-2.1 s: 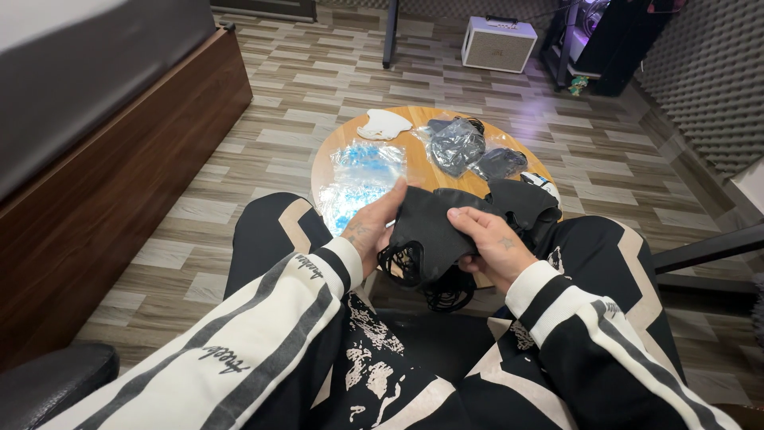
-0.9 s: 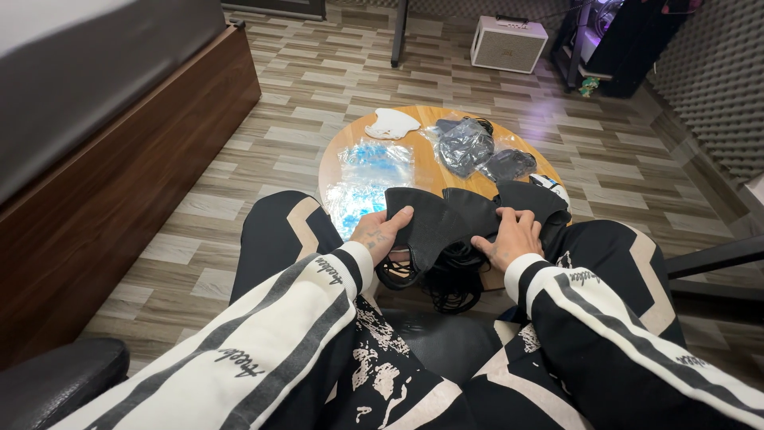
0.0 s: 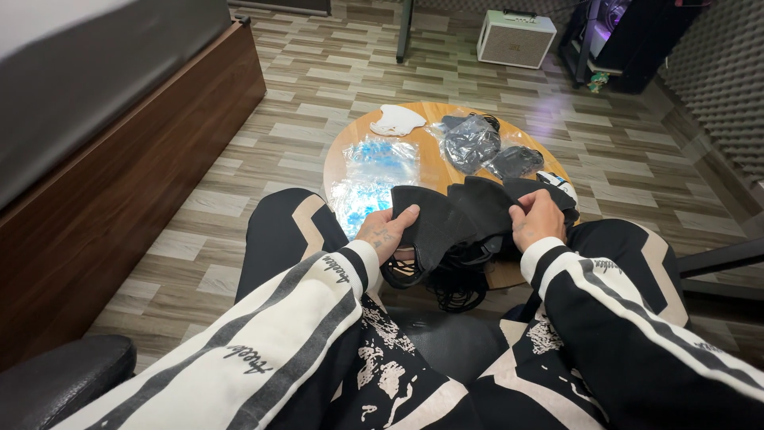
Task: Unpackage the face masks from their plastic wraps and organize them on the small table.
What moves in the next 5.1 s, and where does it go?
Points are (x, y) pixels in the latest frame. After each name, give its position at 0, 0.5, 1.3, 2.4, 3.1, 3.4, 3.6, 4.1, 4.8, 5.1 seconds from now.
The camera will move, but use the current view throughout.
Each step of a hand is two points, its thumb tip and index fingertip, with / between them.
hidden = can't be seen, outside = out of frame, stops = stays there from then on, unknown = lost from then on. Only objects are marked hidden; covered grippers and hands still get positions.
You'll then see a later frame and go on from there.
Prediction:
stack of black face masks: (427, 227) (416, 218) (434, 235) (438, 232) (440, 229) (416, 221) (411, 219) (416, 222) (416, 222) (410, 219)
black face mask: (487, 208) (504, 203) (443, 226) hidden hidden hidden hidden hidden hidden hidden
black face mask: hidden hidden hidden hidden hidden (473, 212) (473, 212) (473, 212) (491, 214) (510, 193)
left hand: (420, 207)/(419, 219) (406, 197)/(407, 211) (436, 210)/(435, 227) (411, 173)/(423, 175) (441, 205)/(442, 218) (421, 209)/(408, 218) (414, 205)/(404, 216) (419, 210)/(409, 221) (419, 210)/(408, 220) (405, 207)/(395, 217)
right hand: (515, 208)/(523, 202) (539, 199)/(539, 190) (469, 208)/(475, 211) (463, 211)/(451, 223) (458, 201)/(453, 206) (481, 206)/(482, 209) (485, 232)/(501, 221) (489, 231)/(515, 216) (516, 219)/(524, 212) (548, 193)/(543, 188)

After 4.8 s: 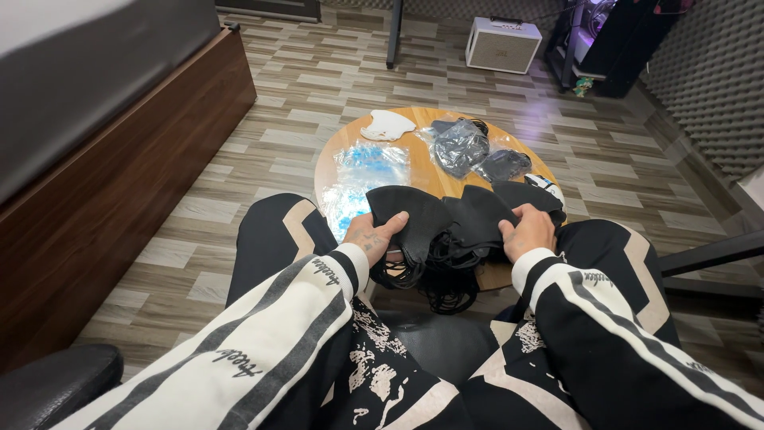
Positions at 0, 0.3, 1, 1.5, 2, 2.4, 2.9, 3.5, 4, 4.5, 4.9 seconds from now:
stack of black face masks: (408, 225) (402, 221) (419, 234) (426, 230) (438, 233) (439, 235) (428, 231) (414, 224) (415, 224) (407, 222) (399, 218)
black face mask: (482, 215) (500, 194) (429, 225) hidden hidden hidden hidden hidden hidden hidden hidden
black face mask: hidden hidden hidden hidden hidden hidden hidden (472, 222) (477, 214) (487, 206) (443, 233)
left hand: (411, 212)/(401, 222) (397, 209)/(387, 220) (426, 220)/(419, 229) (428, 205)/(426, 225) (403, 182)/(415, 181) (402, 178)/(416, 182) (430, 220)/(422, 226) (417, 215)/(407, 223) (416, 214)/(408, 223) (411, 212)/(402, 220) (412, 212)/(400, 221)
right hand: (507, 220)/(514, 213) (537, 193)/(532, 189) (459, 212)/(469, 213) (453, 209)/(462, 209) (458, 213)/(448, 227) (453, 215)/(443, 228) (461, 197)/(458, 212) (483, 229)/(503, 221) (497, 220)/(502, 223) (531, 197)/(526, 190) (485, 224)/(476, 211)

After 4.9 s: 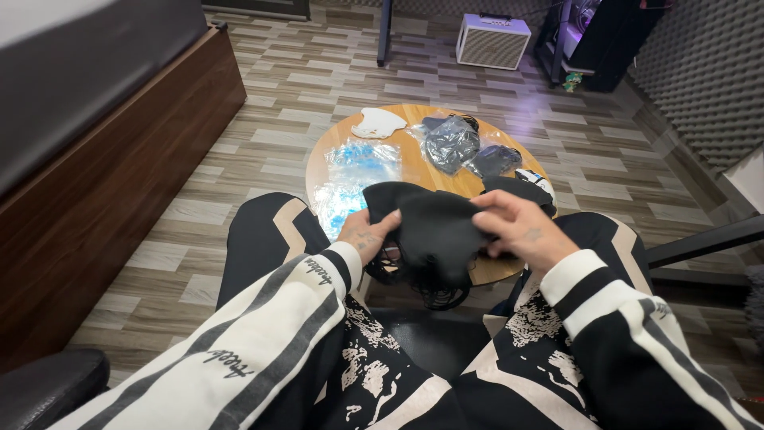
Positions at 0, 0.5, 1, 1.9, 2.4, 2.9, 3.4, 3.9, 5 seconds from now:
stack of black face masks: (394, 215) (416, 236) (424, 234) (429, 237) (436, 230) (453, 228) (451, 230) (446, 230) (444, 233)
clear plastic bag with blue print: hidden hidden hidden hidden hidden (363, 211) (363, 211) (360, 209) (380, 170)
left hand: (406, 209)/(395, 219) (422, 227)/(415, 230) (431, 182)/(424, 213) (397, 183)/(411, 186) (423, 219)/(416, 218) (373, 210)/(354, 212) (346, 223)/(321, 219) (349, 206)/(342, 197) (373, 175)/(375, 177)
right hand: (479, 220)/(470, 207) (454, 216)/(461, 217) (458, 213)/(465, 212) (451, 215)/(442, 227) (446, 197)/(449, 199) (470, 210)/(479, 207) (466, 211)/(478, 212) (460, 213)/(470, 212) (456, 212)/(443, 219)

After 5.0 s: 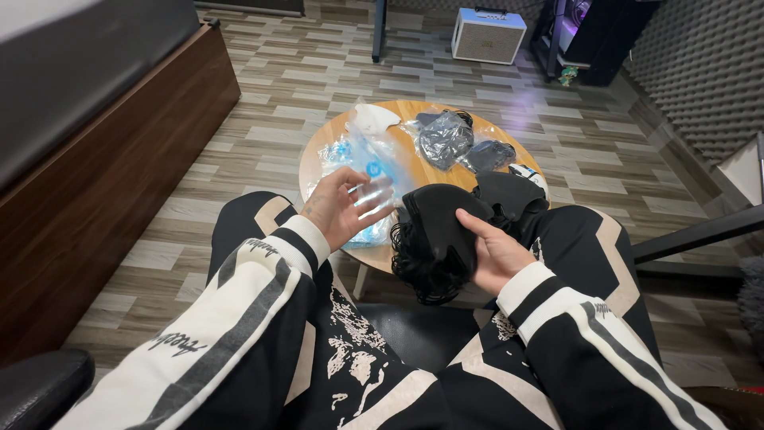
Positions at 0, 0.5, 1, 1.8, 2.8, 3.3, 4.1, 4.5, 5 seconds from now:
stack of black face masks: (441, 232) (438, 252) (493, 178) (471, 194) (447, 189) (442, 189) (409, 176) (442, 181) (436, 182)
clear plastic bag with blue print: (375, 170) (390, 204) (409, 201) (407, 238) (431, 189) (444, 186) (417, 180) (444, 177) (437, 180)
left hand: (368, 175)/(371, 177) (379, 171)/(375, 173) (412, 187)/(404, 175) (445, 208)/(435, 193) (420, 181)/(406, 175) (446, 189)/(431, 188) (414, 157)/(386, 166) (415, 152)/(405, 162) (414, 163)/(406, 162)
right hand: (453, 210)/(440, 217) (439, 231)/(447, 234) (500, 156)/(511, 146) (454, 193)/(455, 176) (462, 198)/(468, 202) (456, 183)/(453, 191) (473, 227)/(466, 231) (458, 193)/(464, 202) (473, 192)/(473, 199)

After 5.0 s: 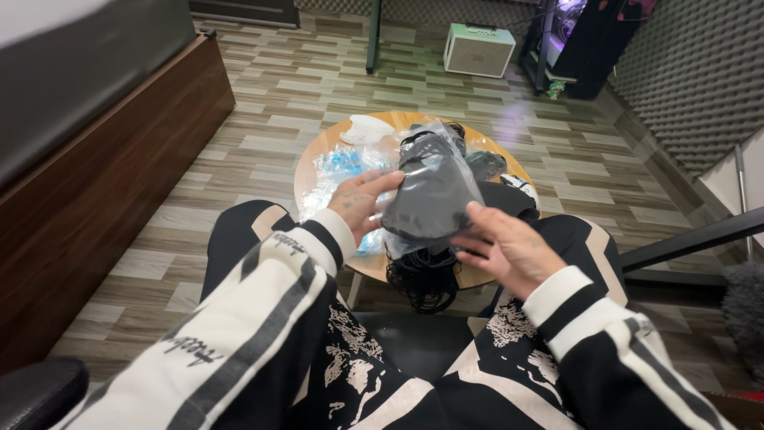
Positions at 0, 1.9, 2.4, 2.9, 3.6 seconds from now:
left hand: (408, 175)/(400, 174) (319, 164)/(342, 177) (325, 166)/(346, 179) (334, 168)/(353, 182) (375, 200)/(374, 207)

